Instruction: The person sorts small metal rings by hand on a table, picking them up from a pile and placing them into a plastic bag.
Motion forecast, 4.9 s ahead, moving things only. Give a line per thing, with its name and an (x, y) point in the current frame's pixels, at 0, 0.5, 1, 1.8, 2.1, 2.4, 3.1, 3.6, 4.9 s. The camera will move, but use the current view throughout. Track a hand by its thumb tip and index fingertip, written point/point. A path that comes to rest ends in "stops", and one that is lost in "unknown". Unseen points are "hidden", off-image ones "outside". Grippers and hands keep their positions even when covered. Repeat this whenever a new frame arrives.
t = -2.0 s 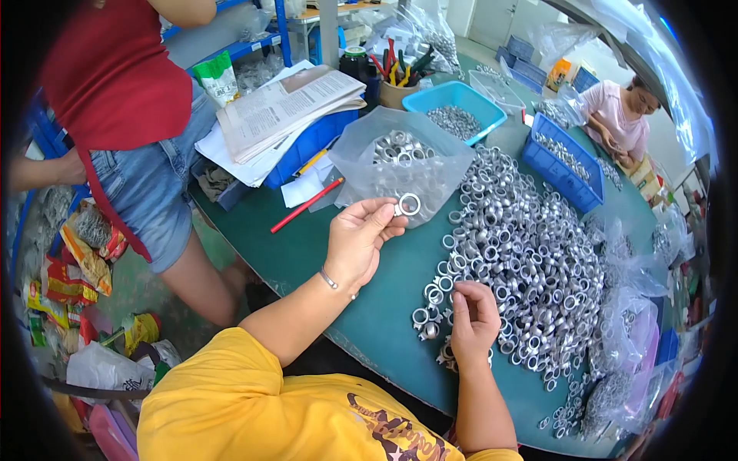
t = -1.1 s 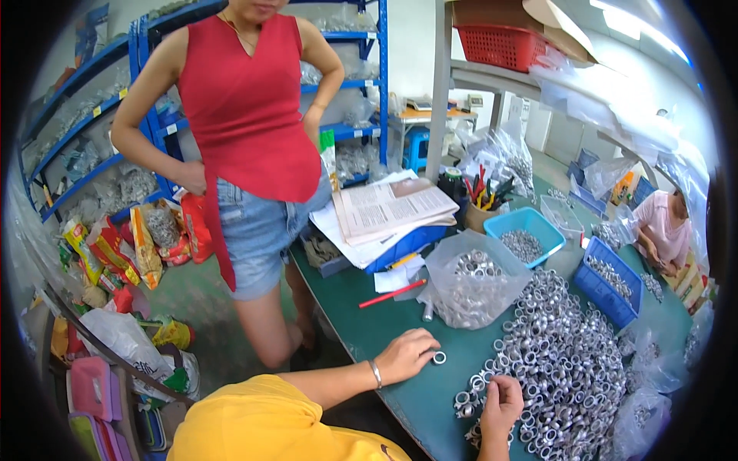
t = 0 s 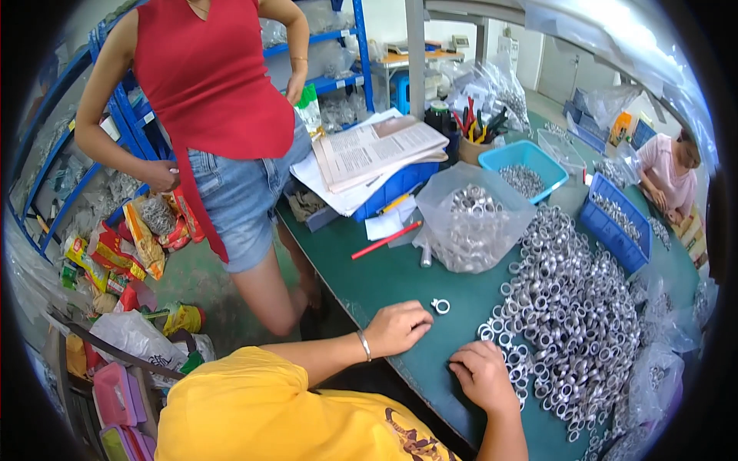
silver metal ring: (442, 307) (442, 307) (442, 307) (464, 255) (459, 290) (459, 290) (462, 306) stops
red pen: (386, 240) (391, 240) (395, 224) (409, 234) stops
left hand: (427, 326)/(428, 322) (361, 259)/(356, 254) (375, 227)/(371, 223) (442, 241)/(448, 234) (438, 264)/(440, 257) (436, 280)/(439, 270) (454, 296)/(454, 294) (455, 298)/(454, 295) (499, 352)/(503, 346)
right hand: (455, 367)/(458, 361) (454, 369)/(455, 362) (467, 353)/(468, 349) (489, 344)/(491, 340) (484, 340)/(486, 335) (483, 344)/(485, 337) (498, 339)/(498, 334) (509, 326)/(515, 321) (515, 347)/(512, 337)

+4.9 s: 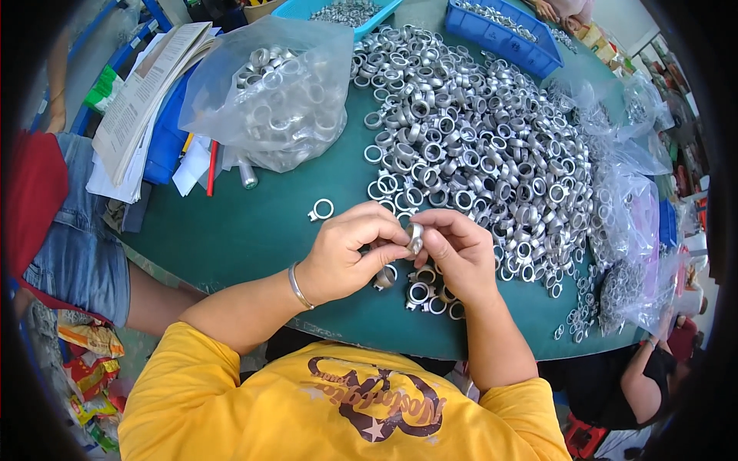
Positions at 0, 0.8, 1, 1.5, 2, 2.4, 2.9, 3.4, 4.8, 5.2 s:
silver metal ring: (415, 239) (385, 193) (337, 144) (264, 176) (254, 232) stops
left hand: (404, 249)/(403, 241) (368, 198)/(386, 176) (321, 162)/(338, 126) (254, 174)/(268, 160) (218, 231)/(214, 225) (235, 257)/(233, 264) (241, 258)/(233, 282) (240, 260)/(232, 282) (269, 243)/(251, 191) (254, 247)/(228, 201)
right hand: (424, 233)/(413, 220) (420, 233)/(437, 201) (431, 228)/(435, 211) (430, 220)/(430, 212) (420, 219)/(420, 213) (403, 238)/(404, 228) (401, 239)/(402, 229) (399, 242)/(398, 235) (431, 217)/(432, 213) (288, 238)/(280, 234)

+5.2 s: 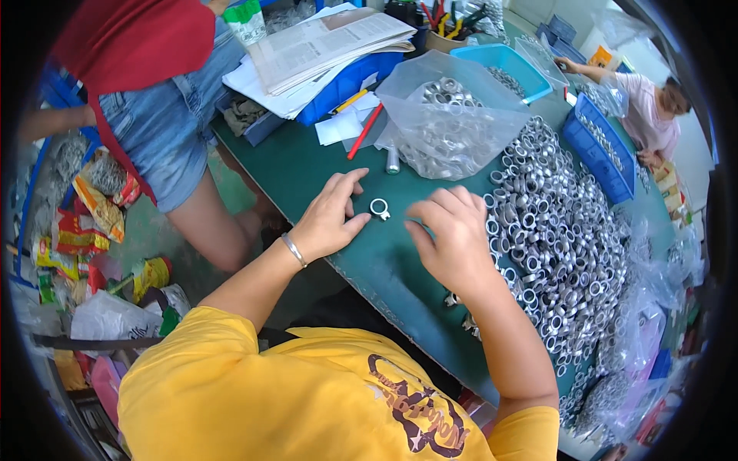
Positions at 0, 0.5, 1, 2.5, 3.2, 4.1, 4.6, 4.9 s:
silver metal ring: (379, 207) (381, 209) (383, 201) (417, 228) stops
silver metal ring: hidden hidden hidden hidden (465, 284) (507, 264) (502, 268) (501, 279)
left hand: (364, 220)/(368, 171) (342, 210)/(340, 178) (342, 210)/(339, 180) (361, 222)/(364, 197) (453, 293)/(471, 278) (496, 259)/(498, 258) (489, 280)/(494, 272) (486, 285)/(491, 278)
right hand: (416, 226)/(416, 218) (400, 214)/(397, 208) (384, 206)/(387, 208) (507, 320)/(514, 299) (473, 319)/(502, 292) (504, 280)/(511, 267) (510, 274)/(516, 262) (520, 269)/(506, 260)

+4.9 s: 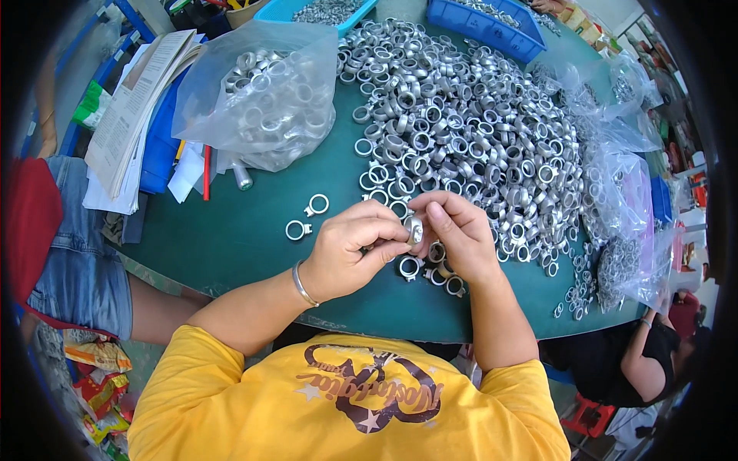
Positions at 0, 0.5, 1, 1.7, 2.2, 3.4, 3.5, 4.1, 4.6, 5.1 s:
silver metal ring: (415, 230) (421, 221) hidden hidden hidden hidden hidden (363, 213) (363, 208) hidden
silver metal ring: hidden hidden hidden (449, 186) (451, 187) (426, 182) (432, 185) (410, 204) (425, 195) (313, 192)
left hand: (401, 246)/(401, 238) (393, 220)/(401, 221) (375, 210)/(378, 225) outside unknown
right hand: (432, 208)/(411, 205) (430, 235)/(436, 204) (470, 183)/(467, 173) (454, 199)/(451, 188) (455, 199)/(456, 191) (422, 200)/(436, 173) (422, 200)/(438, 172) (435, 196)/(426, 174) (436, 208)/(437, 176) (445, 189)/(446, 178)

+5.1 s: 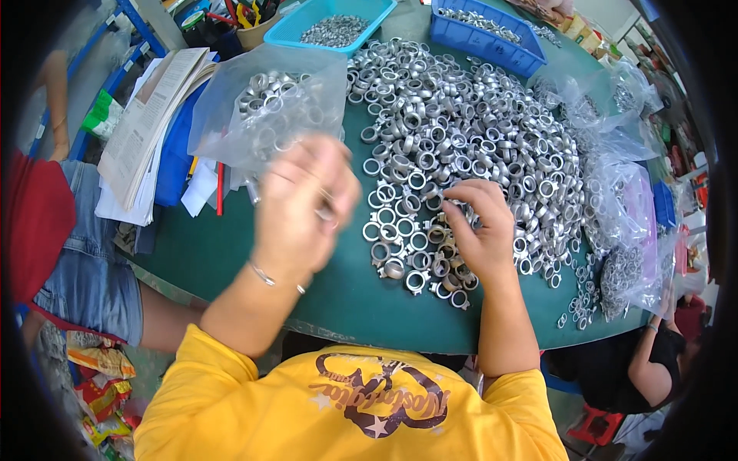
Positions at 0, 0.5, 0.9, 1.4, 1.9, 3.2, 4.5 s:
silver metal ring: hidden (415, 211) (409, 220) (411, 224) (371, 215) (380, 242) hidden
silver metal ring: hidden hidden hidden hidden hidden (412, 221) (372, 239)
left hand: (320, 139)/(334, 148) (342, 163)/(337, 151) (397, 234)/(398, 223) (397, 233)/(398, 219) (390, 212)/(392, 212) (388, 212)/(397, 215) (402, 243)/(402, 233)
right hand: (448, 206)/(448, 195) (417, 227)/(423, 218) (414, 233)/(416, 225) (417, 229)/(417, 211) (437, 197)/(434, 188) (420, 232)/(428, 217) (431, 210)/(418, 205)

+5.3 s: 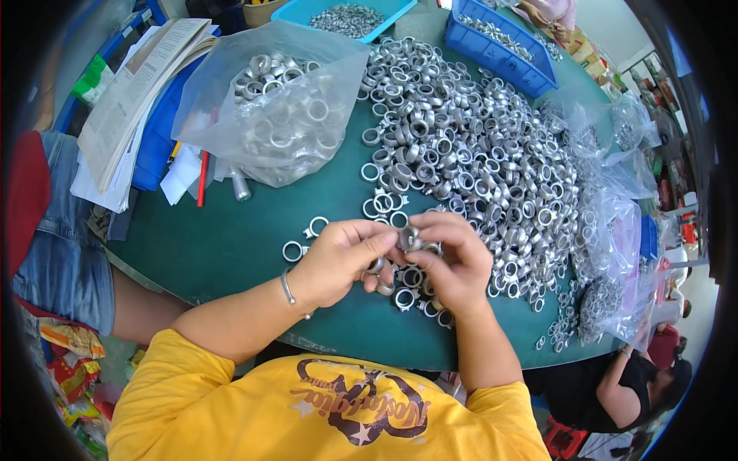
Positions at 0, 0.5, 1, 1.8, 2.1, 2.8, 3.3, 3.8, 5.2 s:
silver metal ring: (409, 239) (370, 237) (372, 241) hidden hidden hidden hidden hidden hidden
silver metal ring: hidden (404, 187) (409, 231) (410, 241) (387, 243) hidden hidden hidden hidden
silver metal ring: hidden hidden hidden hidden hidden (398, 193) (401, 228) (404, 244) (353, 233)
left hand: (391, 237)/(401, 243) (387, 221)/(387, 220) (398, 250)/(397, 243) (391, 243)/(403, 234) (385, 223)/(394, 222) (366, 183)/(363, 174) (394, 248)/(394, 238) (394, 257)/(394, 248) (386, 244)/(384, 232)
right hand: (411, 254)/(419, 234) (411, 189)/(414, 180) (417, 238)/(415, 228) (409, 247)/(422, 230) (414, 261)/(420, 249) (403, 207)/(406, 201) (408, 242)/(411, 232) (423, 226)/(402, 223) (422, 212)/(414, 204)

